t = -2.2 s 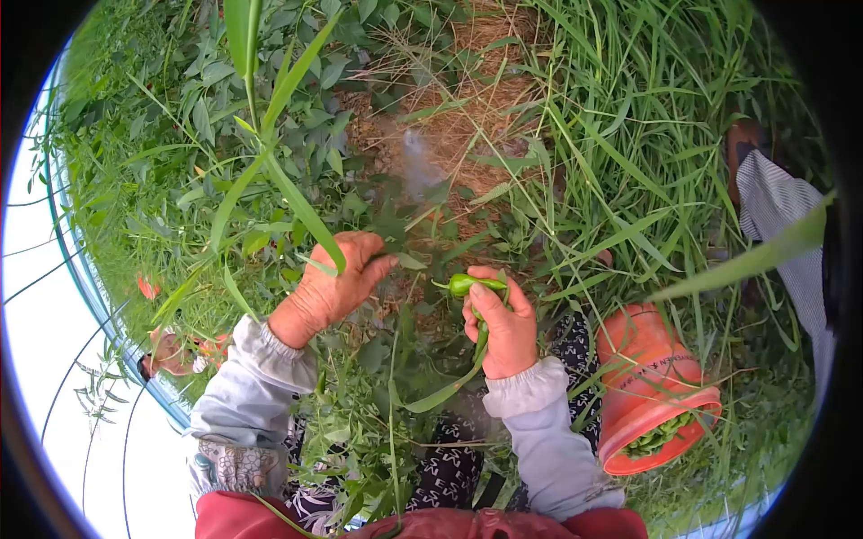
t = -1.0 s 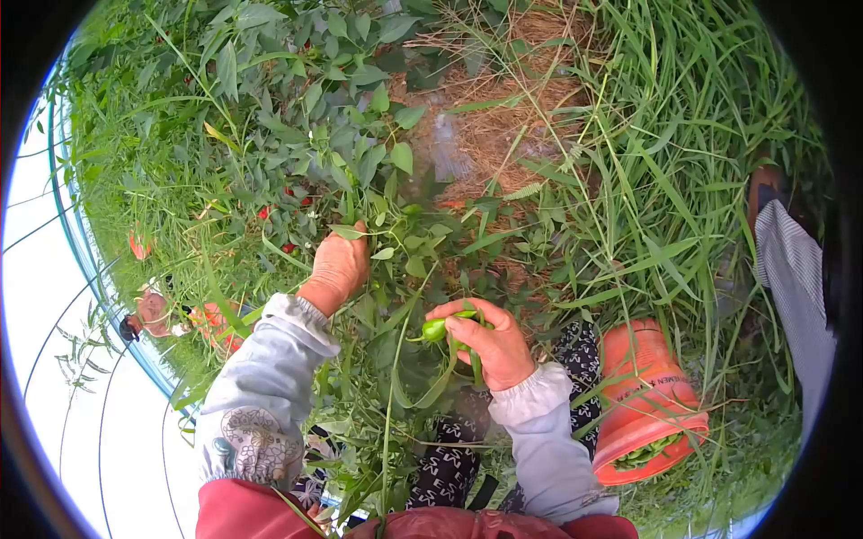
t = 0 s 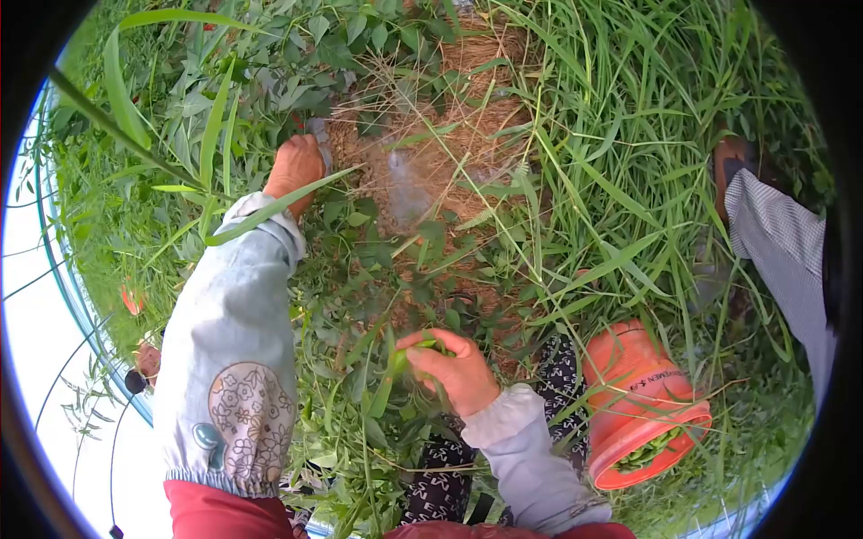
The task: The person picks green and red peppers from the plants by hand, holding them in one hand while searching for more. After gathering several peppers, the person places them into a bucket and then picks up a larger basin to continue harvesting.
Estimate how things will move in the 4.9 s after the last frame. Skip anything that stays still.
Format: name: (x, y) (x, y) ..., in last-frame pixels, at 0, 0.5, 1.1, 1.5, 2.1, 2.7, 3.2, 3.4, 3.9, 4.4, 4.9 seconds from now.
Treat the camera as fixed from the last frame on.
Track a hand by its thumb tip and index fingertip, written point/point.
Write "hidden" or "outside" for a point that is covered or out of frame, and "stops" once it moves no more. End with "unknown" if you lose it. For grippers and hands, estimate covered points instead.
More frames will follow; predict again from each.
orange plastic bucket: (643, 407) (643, 407) (643, 407) (643, 407) (643, 407) (643, 407) (643, 407) (643, 407) (643, 407) (643, 407) (646, 425)
small handful of green peppers: (407, 356) (403, 357) (474, 435) (473, 419) (354, 357) (389, 306) (636, 371) (664, 415) (677, 413) (675, 450) (656, 483)
dark green pepper: hidden (248, 196) (227, 265) (247, 258) hidden hidden hidden hidden hidden hidden hidden
left hand: (306, 166)/(305, 159) (260, 207)/(254, 183) (243, 268)/(242, 258) (261, 263)/(258, 254) (188, 225)/(188, 214) (353, 356)/(345, 255) (554, 401)/(650, 335) (617, 439)/(700, 383) (671, 429)/(673, 400) (671, 447)/(669, 431) outside
right hand: (413, 355)/(402, 348) (411, 354)/(400, 349) (479, 425)/(467, 421) (478, 404)/(467, 394) (355, 335)/(350, 327) (394, 332)/(393, 304) (619, 382)/(606, 340) (670, 411)/(655, 373) (694, 423)/(682, 405) (689, 453)/(681, 438) (674, 469)/(663, 460)

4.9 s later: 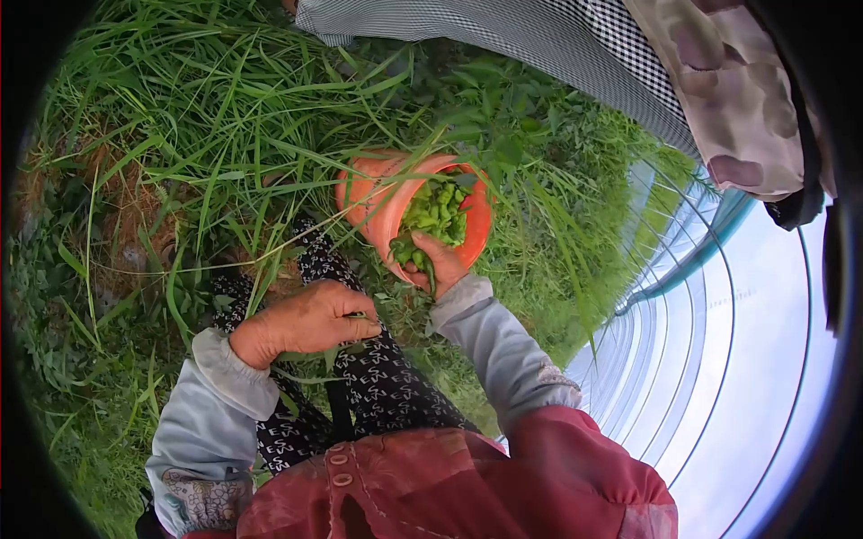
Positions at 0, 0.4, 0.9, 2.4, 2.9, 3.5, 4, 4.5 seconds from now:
orange plastic bucket: (415, 216) (411, 212) (414, 209) (371, 208) stops
left hand: (371, 346)/(367, 335) (211, 232)/(198, 198) (102, 358)/(92, 348) (144, 377)/(144, 370) (119, 357)/(111, 343) (130, 339)/(122, 333) (103, 326)/(100, 316) (113, 300)/(112, 302)
right hand: (415, 237)/(403, 239) (463, 196)/(474, 189) (462, 201)/(467, 198) (196, 365)/(194, 363) (189, 372)/(190, 369) (175, 374)/(168, 373) (150, 392)/(139, 390) (150, 378)/(147, 376)

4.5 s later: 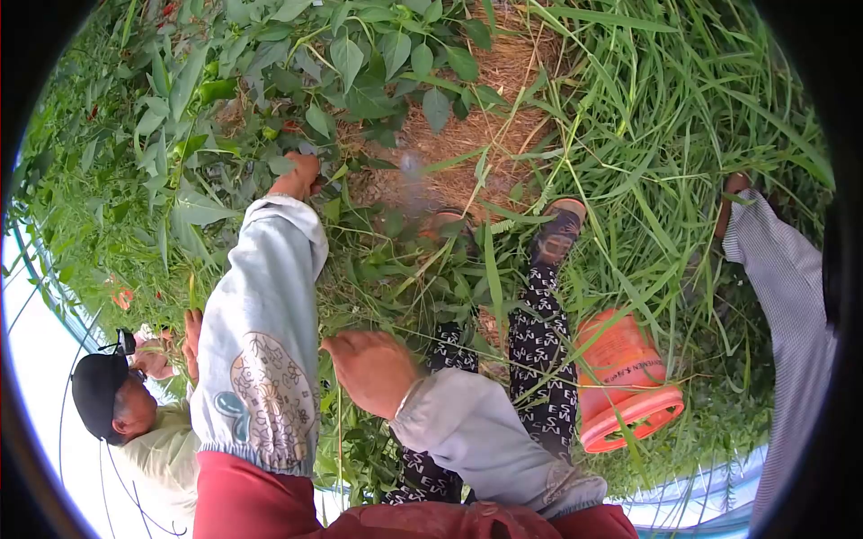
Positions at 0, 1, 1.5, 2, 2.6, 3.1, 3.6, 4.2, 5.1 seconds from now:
left hand: (322, 167)/(317, 165) (334, 262)/(343, 247) (318, 280)/(339, 261) (335, 255)/(346, 230) (301, 131)/(305, 132) (297, 125)/(294, 129) (298, 149)/(299, 153) (317, 297)/(324, 273) (326, 403)/(323, 354)
right hand: (344, 357)/(334, 344) (413, 271)/(408, 245) (416, 252)/(425, 238) (439, 326)/(420, 318) (347, 333)/(338, 328) (340, 333)/(331, 326) (333, 335)/(324, 328) (356, 293)/(351, 278) (324, 344)/(329, 317)

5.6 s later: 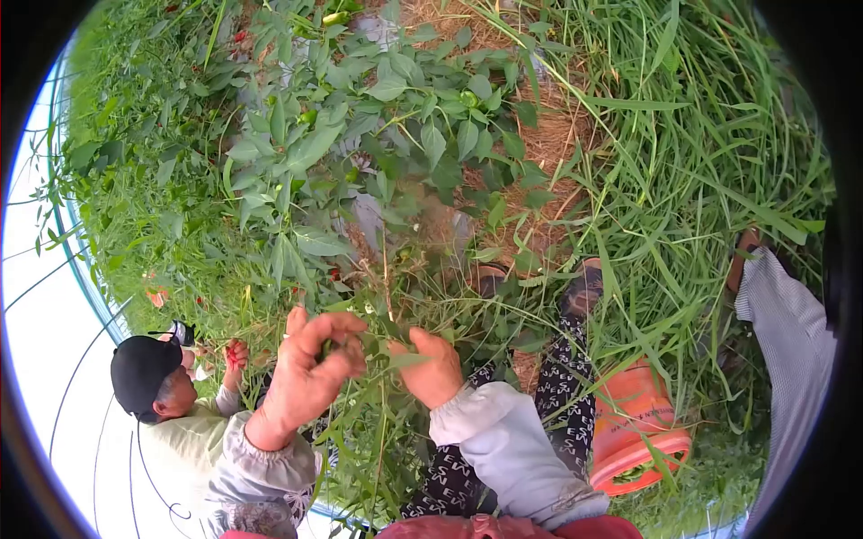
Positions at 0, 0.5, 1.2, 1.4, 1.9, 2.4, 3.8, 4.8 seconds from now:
red pepper: hidden (320, 181) (290, 253) (326, 332) (378, 353) (417, 367) hidden hidden
large handful of green peppers: hidden hidden (291, 212) (332, 300) (435, 306) (419, 340) (418, 343) (425, 322)
left hand: (349, 356)/(361, 321) (303, 127)/(304, 139) (274, 189)/(301, 194) (322, 271)/(342, 269) (425, 315)/(413, 281) (317, 226)/(321, 222) (348, 191)/(353, 181) (412, 321)/(405, 286)
right hand: (393, 344)/(407, 344) (382, 359)/(388, 352) (382, 357)/(370, 351) (408, 326)/(383, 309) (446, 307)/(407, 290) (432, 312)/(414, 314) (429, 318)/(411, 316) (432, 328)/(419, 294)

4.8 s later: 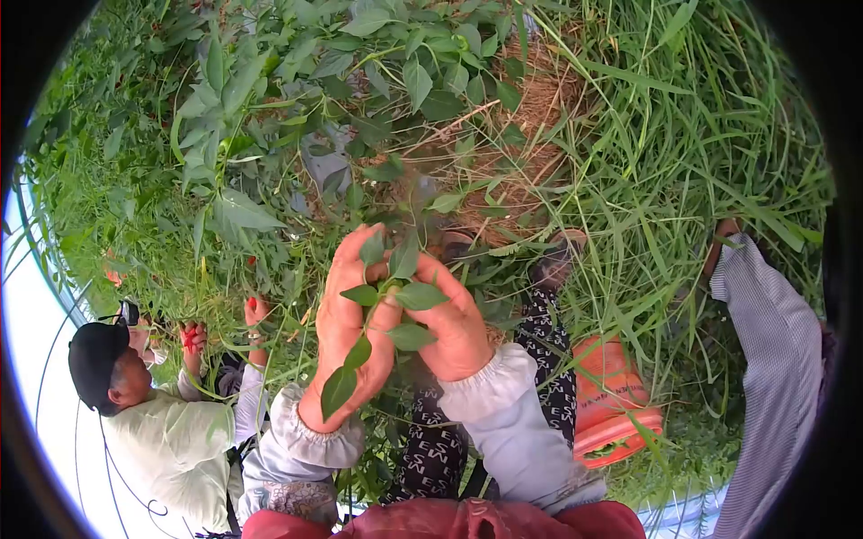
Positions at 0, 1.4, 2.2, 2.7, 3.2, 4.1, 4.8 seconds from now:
large handful of green peppers: (399, 290) (391, 330) (396, 316) (392, 315) (415, 297) (439, 279) (439, 288)
pair of green peppers: hidden hidden (244, 73) (213, 91) (256, 289) hidden hidden
left hand: (385, 289)/(375, 246) (353, 245)/(351, 184) (270, 74)/(261, 69) (235, 77)/(241, 84) (276, 265)/(263, 237) (482, 343)/(399, 237) (320, 138)/(321, 124)
right hand: (409, 297)/(392, 256) (380, 342)/(362, 310) (385, 323)/(376, 292) (380, 316)/(371, 290) (405, 297)/(401, 263) (419, 310)/(417, 248) (426, 299)/(419, 259)

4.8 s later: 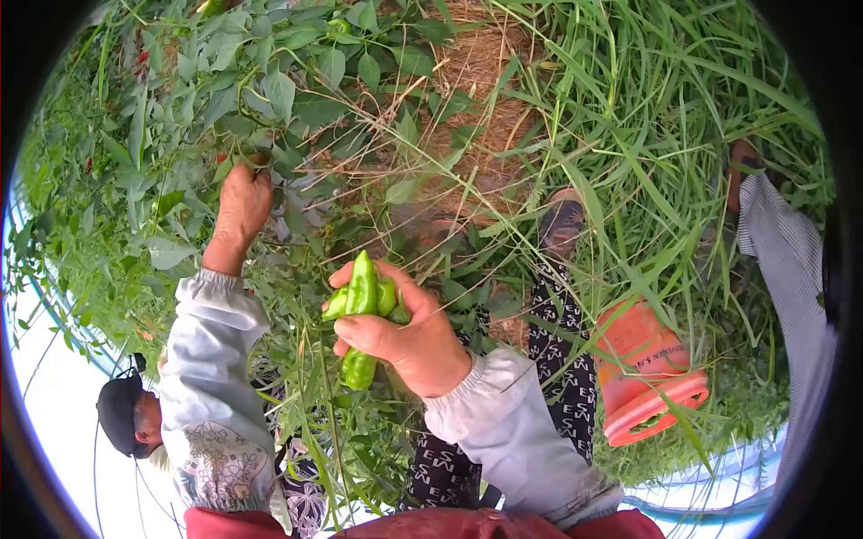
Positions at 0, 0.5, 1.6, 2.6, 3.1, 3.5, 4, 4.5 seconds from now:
large handful of green peppers: (361, 310) (356, 308) (350, 303) (372, 296) (383, 293) (375, 297) (360, 305) (376, 295)
green pepper: hidden hidden hidden hidden (325, 174) (321, 330) outside hidden
left hand: (256, 170)/(257, 155) (237, 203)/(236, 194) (241, 129)/(251, 131) outside (307, 213)/(309, 171) (335, 348)/(320, 310) outside/(212, 2) (253, 75)/(253, 64)
right hand: (342, 327)/(338, 280) (343, 322)/(338, 275) (338, 310)/(337, 272) (358, 302)/(354, 263) (369, 293)/(361, 257) (358, 306)/(355, 262) (340, 314)/(339, 273) (358, 305)/(357, 265)

